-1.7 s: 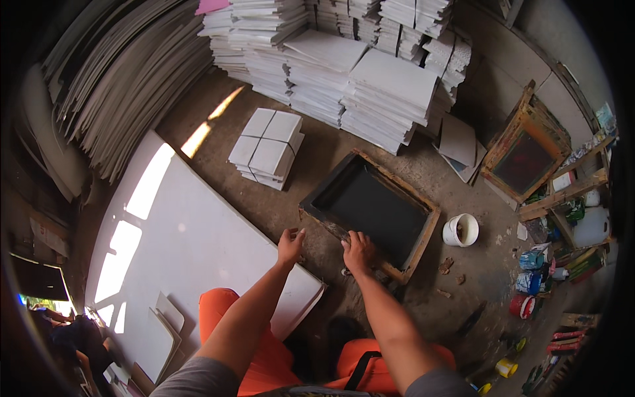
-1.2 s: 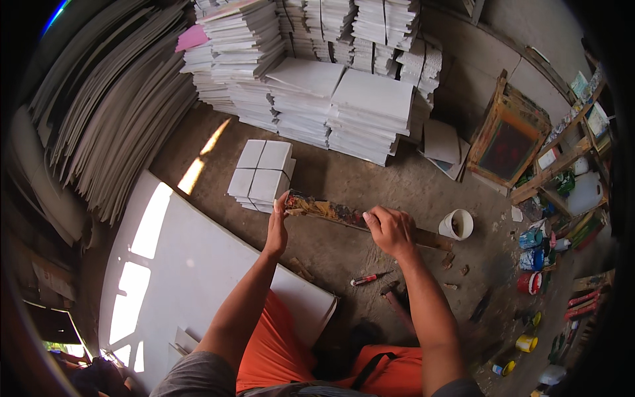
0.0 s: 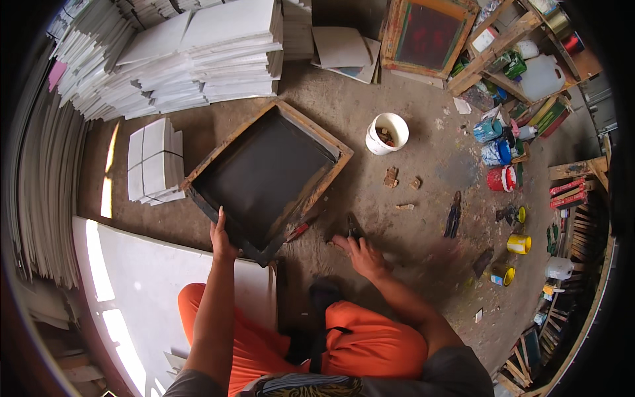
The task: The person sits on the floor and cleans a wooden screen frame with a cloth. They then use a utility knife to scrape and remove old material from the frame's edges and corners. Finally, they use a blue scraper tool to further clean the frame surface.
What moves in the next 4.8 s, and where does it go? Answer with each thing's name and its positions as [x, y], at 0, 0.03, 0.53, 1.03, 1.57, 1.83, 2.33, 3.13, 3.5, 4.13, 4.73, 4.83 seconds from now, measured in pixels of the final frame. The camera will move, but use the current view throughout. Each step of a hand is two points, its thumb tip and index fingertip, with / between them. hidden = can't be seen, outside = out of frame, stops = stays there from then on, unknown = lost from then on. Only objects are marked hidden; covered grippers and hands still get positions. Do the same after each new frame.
wooden screen frame with dark mesh: [266, 179] [265, 177] [266, 179] [286, 184] [305, 181] stops
blue-handled pliers: [453, 215] [453, 215] [453, 215] [453, 215] [454, 210] [453, 210] [400, 213] [260, 239] [261, 242] [260, 241] stops
red-handled screwdriver: [302, 229] [302, 229] [299, 240] [356, 268] stops
hammer with reddish handle: [347, 248] [360, 244] [403, 212] stops
left hand: [224, 212]/[226, 205] [224, 211]/[225, 204] [224, 212]/[225, 206] [249, 227]/[255, 222] [287, 232]/[288, 247] [291, 233]/[291, 248] [282, 244]/[275, 248] [269, 244]/[270, 244] [271, 246]/[269, 244] [270, 247]/[263, 243] [326, 274]/[326, 257] [332, 261]/[331, 241]
right hand: [355, 255]/[356, 239] [358, 253]/[360, 238] [313, 243]/[303, 236] [354, 245]/[345, 241] [444, 220]/[458, 218] [444, 221]/[455, 218] [395, 222]/[402, 215] [272, 242]/[283, 237] [275, 256]/[277, 234] [281, 265]/[276, 225] [284, 255]/[278, 221] [284, 254]/[278, 222]

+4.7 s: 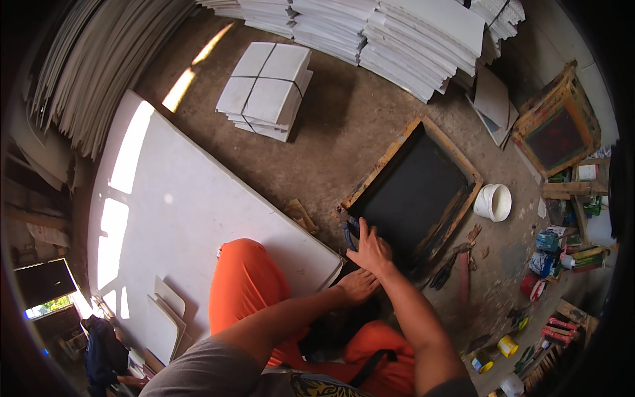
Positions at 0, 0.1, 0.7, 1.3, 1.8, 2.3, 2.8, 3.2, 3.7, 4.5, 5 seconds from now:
blue-handled pliers: [349, 229] [349, 226] [350, 225] [352, 222] [353, 219] [352, 224] [347, 224] [345, 219] [362, 221] [494, 217] [490, 213]
left hand: [375, 287]/[385, 272] [385, 278]/[395, 259] [383, 280]/[384, 260] [374, 282]/[389, 260] [384, 270]/[386, 250] [383, 276]/[388, 261] [387, 272]/[391, 255] [388, 270]/[393, 251] [388, 276]/[389, 254] [371, 275]/[382, 245] [371, 275]/[384, 246]
right hand: [352, 251]/[365, 216] [352, 250]/[364, 217] [358, 251]/[366, 221] [363, 246]/[369, 215] [373, 236]/[371, 204] [361, 246]/[369, 219] [351, 250]/[366, 231] [352, 243]/[365, 223] [368, 244]/[378, 221] [482, 215]/[483, 224] [480, 213]/[480, 222]

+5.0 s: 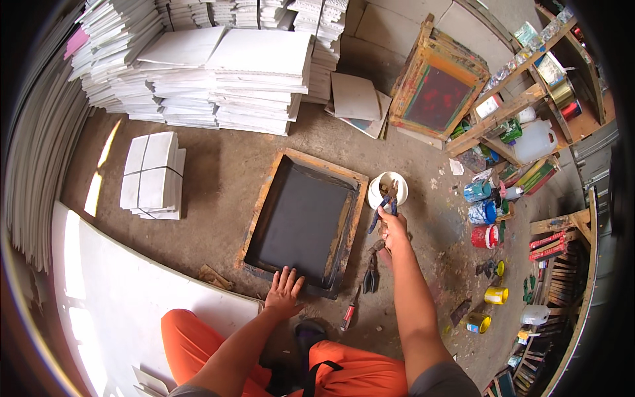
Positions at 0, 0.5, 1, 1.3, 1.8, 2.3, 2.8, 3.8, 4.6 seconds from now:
blue-handled pliers: [386, 203] [386, 201] [270, 272] [264, 263] [262, 259] [258, 255] stops
left hand: [305, 305]/[303, 276] [305, 304]/[305, 275] [306, 304]/[303, 276] [309, 303]/[305, 274] [311, 304]/[307, 274] [312, 306]/[309, 274] [313, 302]/[306, 275] [300, 261]/[287, 253] [296, 257]/[281, 242]
right hand: [379, 207]/[385, 215] [379, 207]/[383, 215] [269, 263]/[280, 263] [259, 252]/[273, 248] [281, 247]/[264, 235] [277, 244]/[262, 238] [276, 245]/[261, 238] [270, 252]/[260, 242] [257, 238]/[250, 239]

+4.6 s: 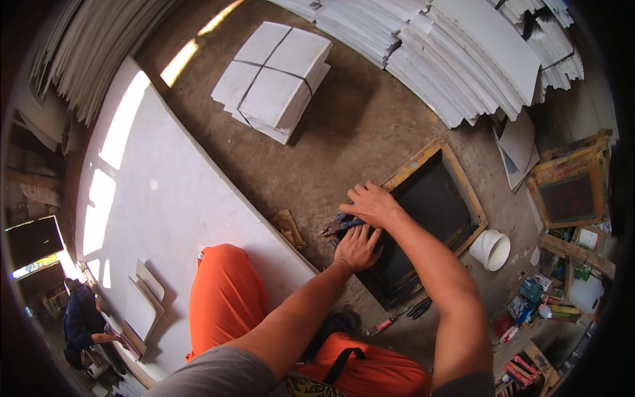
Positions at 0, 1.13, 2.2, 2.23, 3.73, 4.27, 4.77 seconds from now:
wooden screen frame with dark mesh: [417, 218] [417, 218] [417, 218] [417, 218] [402, 259] [352, 242] [382, 232]
blue-handled pliers: [342, 223] [475, 250] [478, 271] [473, 280] [411, 342] stops
left hand: [381, 251]/[376, 227] [376, 247]/[369, 222] [367, 245]/[362, 222] [367, 246]/[362, 223] [377, 300]/[368, 275] [277, 225]/[283, 238] [324, 187]/[302, 216]
right hand: [357, 209]/[349, 205] [461, 254]/[468, 258] [479, 285]/[473, 277] [477, 290]/[470, 282] [474, 339]/[471, 317] [372, 324]/[431, 289] [513, 223]/[526, 212]

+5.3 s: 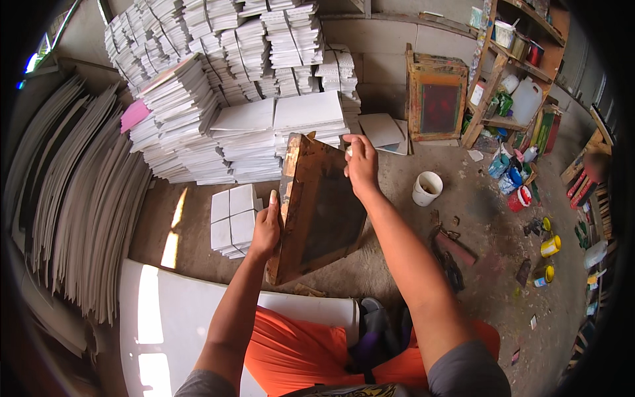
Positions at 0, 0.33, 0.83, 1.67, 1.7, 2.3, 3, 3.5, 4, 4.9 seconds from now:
wooden screen frame with dark mesh: [319, 208] [315, 223] [324, 226] [316, 230] [317, 231] [333, 238] [327, 247] [332, 240] [326, 225] [329, 217]
left hand: [271, 197]/[289, 214] [259, 219]/[278, 229] [270, 225]/[289, 241] [260, 234]/[279, 246] [261, 235]/[280, 247] [277, 254]/[298, 266] [264, 235]/[288, 235] [276, 234]/[296, 230] [282, 247]/[297, 250] [280, 255]/[294, 245]
right hand: [354, 142]/[346, 145] [393, 241]/[397, 237] [383, 300]/[390, 290] [339, 247]/[342, 241] [328, 244]/[333, 238] [297, 236]/[300, 234] [311, 243]/[311, 245] [309, 231]/[313, 227] [302, 221]/[303, 221] [381, 252]/[381, 253]

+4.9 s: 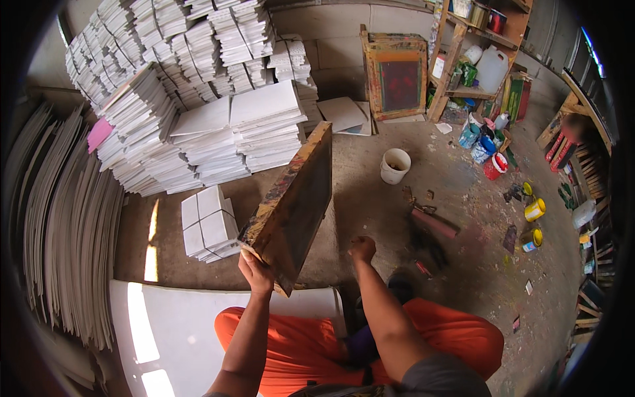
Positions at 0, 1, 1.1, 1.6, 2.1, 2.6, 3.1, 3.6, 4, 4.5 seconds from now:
wooden screen frame with dark mesh: [293, 206] [292, 214] [295, 215] [284, 213] [259, 204] [261, 220] [253, 219] [255, 219] [248, 223] [243, 242]
left hand: [246, 251]/[259, 239] [248, 248]/[266, 237] [251, 250]/[271, 242] [267, 283]/[281, 278] [274, 249]/[283, 247] [261, 225]/[282, 227] [261, 223]/[269, 226] [259, 224]/[269, 226] [247, 231]/[260, 233] [227, 258]/[245, 254]
right hand: [357, 236]/[357, 236] [361, 219]/[367, 208] [338, 216]/[344, 204] [290, 231]/[303, 212] [266, 254]/[279, 220] [295, 273]/[295, 247] [293, 267]/[297, 245] [297, 253]/[295, 250] [288, 267]/[284, 257] [270, 284]/[277, 280]

